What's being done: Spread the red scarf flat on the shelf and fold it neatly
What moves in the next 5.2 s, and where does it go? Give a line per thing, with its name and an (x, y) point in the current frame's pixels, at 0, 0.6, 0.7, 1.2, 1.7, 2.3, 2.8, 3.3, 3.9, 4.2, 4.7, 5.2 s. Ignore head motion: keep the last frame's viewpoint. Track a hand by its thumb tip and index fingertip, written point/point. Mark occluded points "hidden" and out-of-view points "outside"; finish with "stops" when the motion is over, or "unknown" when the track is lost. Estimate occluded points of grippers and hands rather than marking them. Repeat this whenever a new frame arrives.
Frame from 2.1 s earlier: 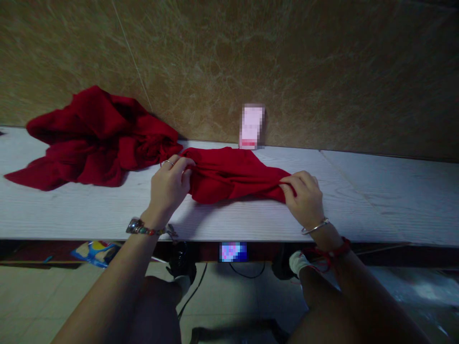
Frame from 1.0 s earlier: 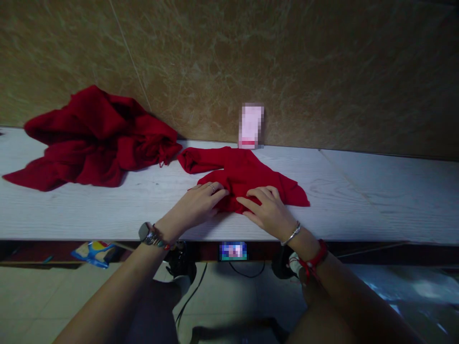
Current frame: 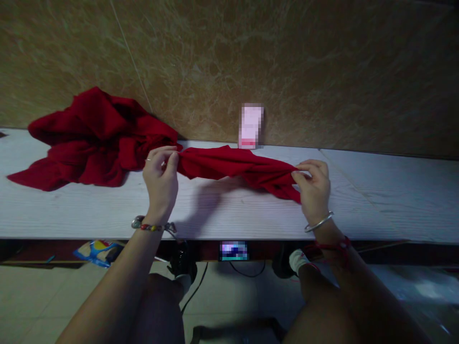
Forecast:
red fringed scarf: (239, 166) (238, 175) (239, 177) (240, 177) (239, 177) (238, 176) (240, 175) (236, 167) (244, 167) (232, 168) (238, 168) (238, 167)
left hand: (178, 153)/(182, 157) (200, 176)/(207, 172) (215, 183)/(217, 182) (215, 196)/(220, 194) (219, 174)/(222, 175) (212, 176)/(215, 172) (228, 195)/(229, 191) (213, 176)/(221, 166) (211, 151)/(218, 153) (211, 162)/(216, 151) (219, 166)/(231, 165) (226, 164)/(229, 164)
right hand: (292, 171)/(289, 173) (274, 190)/(261, 186) (270, 194)/(255, 191) (256, 208)/(242, 206) (259, 200)/(241, 196) (246, 203)/(237, 191) (253, 190)/(250, 179) (251, 171)/(247, 168) (264, 155)/(258, 155) (244, 165)/(232, 163) (246, 172)/(243, 174) (249, 167)/(246, 171)

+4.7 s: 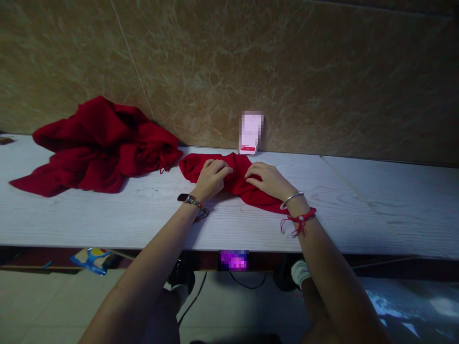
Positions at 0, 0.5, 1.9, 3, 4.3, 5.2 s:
red fringed scarf: (237, 176) (237, 174) (242, 167) (237, 170) (244, 169) (236, 179)
left hand: (218, 173)/(230, 172) (225, 171)/(228, 171) (198, 160)/(202, 157) (222, 176)/(225, 168) (203, 144)/(203, 139) (221, 174)/(223, 171)
right hand: (246, 180)/(243, 181) (249, 175)/(245, 179) (284, 160)/(280, 162) (239, 192)/(239, 188) (289, 158)/(289, 158) (244, 178)/(237, 178)

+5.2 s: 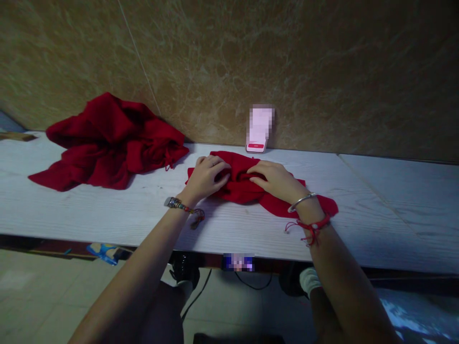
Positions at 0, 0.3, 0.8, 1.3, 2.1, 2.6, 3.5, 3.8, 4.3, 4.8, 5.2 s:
red fringed scarf: (242, 179) (243, 181) (243, 182) (254, 176) (244, 176) (248, 164) (244, 183) (243, 184) (241, 183) (244, 175) (239, 186)
left hand: (226, 173)/(229, 169) (227, 178)/(227, 171) (225, 175)/(226, 168) (217, 169)/(220, 170) (220, 156)/(221, 156) (175, 118)/(167, 118) (186, 160)/(193, 156) (203, 160)/(210, 155) (203, 166)/(207, 166) (181, 149)/(188, 142) (189, 162)/(204, 156)
right hand: (250, 178)/(243, 177) (252, 180)/(244, 178) (252, 178)/(247, 179) (286, 153)/(277, 156) (259, 185)/(256, 185) (308, 140)/(294, 141) (281, 181)/(270, 185) (258, 182)/(249, 176) (257, 179)/(248, 181) (289, 164)/(278, 166) (269, 171)/(259, 171)

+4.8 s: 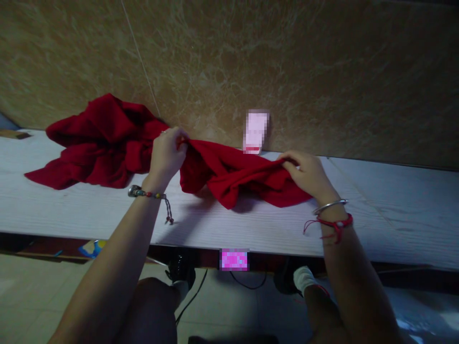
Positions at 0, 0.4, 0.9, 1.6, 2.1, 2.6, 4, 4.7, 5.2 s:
red fringed scarf: (240, 175) (236, 185) (234, 187) (234, 187) (243, 168) (237, 193) (232, 182) (239, 189) (240, 194)
left hand: (182, 149)/(188, 143) (189, 161)/(203, 156) (201, 179)/(205, 177) (193, 181)/(200, 185) (184, 146)/(188, 145) (191, 156)/(201, 157) (204, 153)/(211, 154) (224, 195)/(226, 186) (221, 192)/(221, 192)
right hand: (282, 165)/(273, 167) (264, 171)/(255, 172) (236, 198)/(228, 194) (230, 212)/(231, 206) (293, 150)/(284, 153) (271, 181)/(257, 183) (261, 171)/(261, 178) (248, 175)/(247, 176) (256, 208)/(258, 202)

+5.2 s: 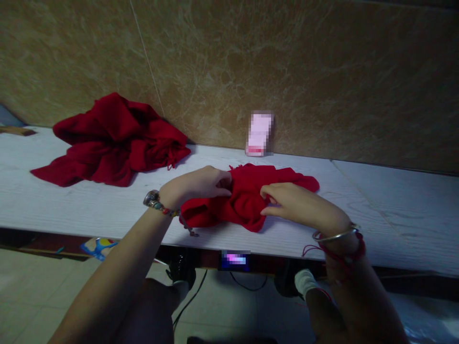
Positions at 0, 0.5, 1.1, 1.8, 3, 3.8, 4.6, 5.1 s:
red fringed scarf: (245, 195) (243, 187) (242, 177) (240, 185) (240, 192) (244, 192) (241, 184) (242, 192)
left hand: (225, 192)/(225, 193) (226, 188)/(227, 181) (225, 164)/(224, 165) (216, 135)/(212, 138) (210, 177)/(205, 167) (237, 177)/(246, 173) (203, 144)/(206, 142) (190, 178)/(194, 178)
right hand: (260, 209)/(262, 203) (262, 175)/(261, 179) (263, 173)/(262, 178) (294, 150)/(289, 149) (261, 183)/(255, 179) (264, 180)/(255, 177) (304, 158)/(295, 160) (301, 186)/(291, 191)

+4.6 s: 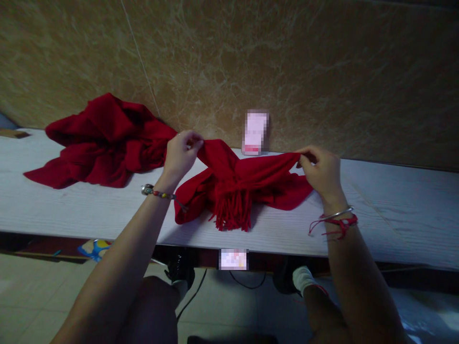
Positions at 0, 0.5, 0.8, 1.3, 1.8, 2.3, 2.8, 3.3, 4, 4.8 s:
red fringed scarf: (238, 183) (239, 191) (240, 191) (240, 193) (242, 193) (243, 191) (244, 192) (243, 189) (246, 186) (244, 185)
left hand: (200, 144)/(202, 142) (187, 178)/(191, 178) (216, 179)/(215, 164) (220, 194)/(217, 180) (230, 199)/(228, 178) (224, 189)/(225, 179) (231, 183)/(237, 180) (222, 190)/(235, 175) (238, 185)/(241, 169) (241, 192)/(242, 176)
right hand: (299, 157)/(290, 158) (297, 184)/(287, 189) (264, 183)/(255, 173) (252, 200)/(242, 182) (262, 194)/(254, 181) (263, 192)/(262, 179) (270, 184)/(267, 171) (285, 192)/(280, 189) (292, 200)/(279, 189) (276, 190)/(266, 189)

